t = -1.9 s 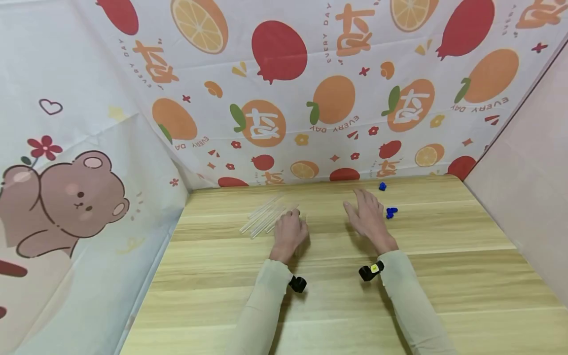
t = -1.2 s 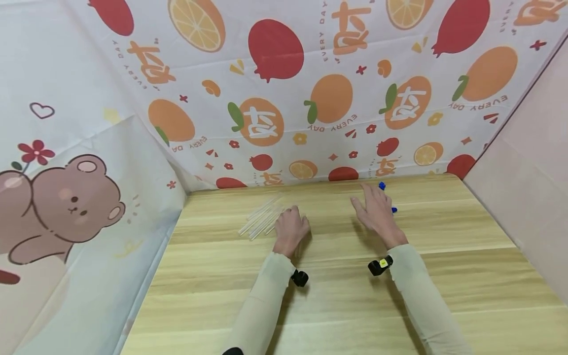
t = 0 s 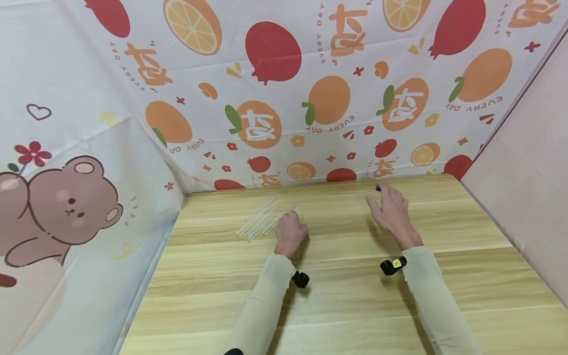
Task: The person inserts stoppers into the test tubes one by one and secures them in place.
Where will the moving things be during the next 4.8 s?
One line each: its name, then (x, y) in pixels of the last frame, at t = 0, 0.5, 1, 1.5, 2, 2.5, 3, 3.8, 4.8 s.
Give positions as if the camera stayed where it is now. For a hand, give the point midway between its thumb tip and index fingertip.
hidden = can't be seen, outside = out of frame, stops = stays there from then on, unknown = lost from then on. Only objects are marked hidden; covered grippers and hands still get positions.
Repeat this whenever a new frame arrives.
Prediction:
clear test tube: hidden hidden hidden (305, 232) (311, 226) stops
left hand: (284, 228) (282, 228) (285, 224) (292, 216) (297, 211) stops
right hand: (359, 189) (361, 188) (364, 187) (366, 186) (374, 184) (383, 183) (383, 184) (372, 201) (361, 216)

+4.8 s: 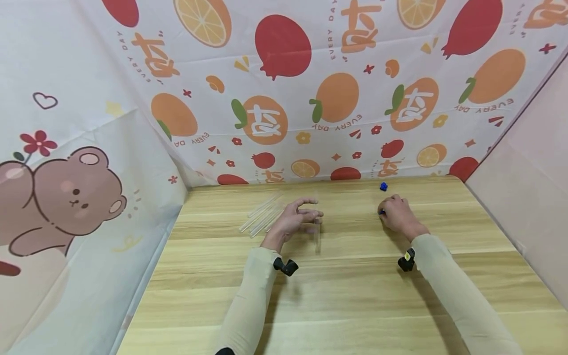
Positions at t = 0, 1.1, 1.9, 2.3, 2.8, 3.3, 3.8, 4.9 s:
blue stopper: (381, 212) (382, 212) (381, 195) (379, 184) (368, 182) (356, 180) (344, 177) (327, 188)
right hand: (365, 215) (370, 216) (366, 196) (361, 187) (351, 177) (342, 174) (330, 173) (312, 184)

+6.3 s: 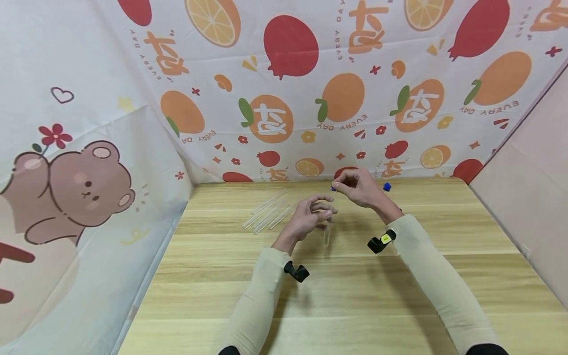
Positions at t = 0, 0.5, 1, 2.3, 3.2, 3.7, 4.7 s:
clear test tube: (329, 219) (331, 218) (332, 218) (334, 216) (330, 233) (334, 238) (331, 239)
blue stopper: (334, 188) (336, 189) (335, 185) (333, 183) (342, 211) (349, 222) (347, 226)
left hand: (319, 205) (321, 206) (321, 205) (321, 210) (316, 233) (319, 237) (320, 237)
right hand: (319, 186) (323, 188) (320, 193) (317, 186) (327, 214) (335, 224) (335, 224)

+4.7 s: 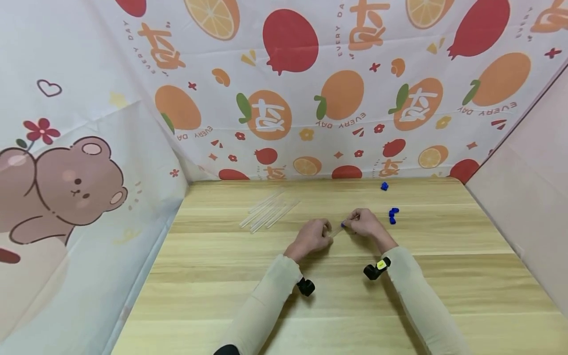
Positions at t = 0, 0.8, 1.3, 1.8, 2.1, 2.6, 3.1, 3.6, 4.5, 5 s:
left hand: (317, 236) (315, 227) (302, 211) (288, 202) (283, 201) (278, 203) (275, 205) (274, 211) stops
right hand: (332, 223) (336, 216) (344, 204) (360, 198) (370, 201) (379, 208) stops

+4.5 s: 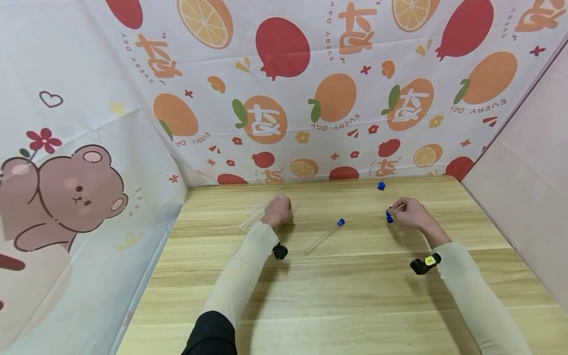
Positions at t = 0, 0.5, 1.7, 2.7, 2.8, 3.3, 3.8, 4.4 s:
clear test tube: (286, 217) (287, 217) (286, 219) (288, 219) (289, 218) (299, 208) (305, 202) (309, 200)
left hand: (271, 216) (273, 214) (274, 215) (278, 210) (280, 209) (288, 200) (293, 192) (296, 191)

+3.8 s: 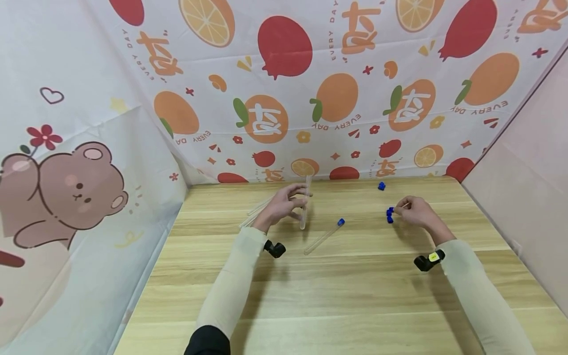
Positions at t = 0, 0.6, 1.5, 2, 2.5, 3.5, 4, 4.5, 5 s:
clear test tube: (306, 202) (310, 200) (310, 197) (311, 198) (312, 199) (310, 202) (312, 203) (316, 205) (318, 205)
blue stopper: (390, 220) (390, 220) (389, 218) (389, 215) (391, 202) (388, 199) (387, 183) (383, 167) (366, 162)
left hand: (293, 192) (297, 191) (297, 187) (298, 188) (300, 189) (297, 191) (300, 193) (304, 195) (307, 195)
right hand: (381, 210) (378, 217) (375, 222) (377, 219) (376, 202) (371, 200) (368, 182) (365, 167) (352, 158)

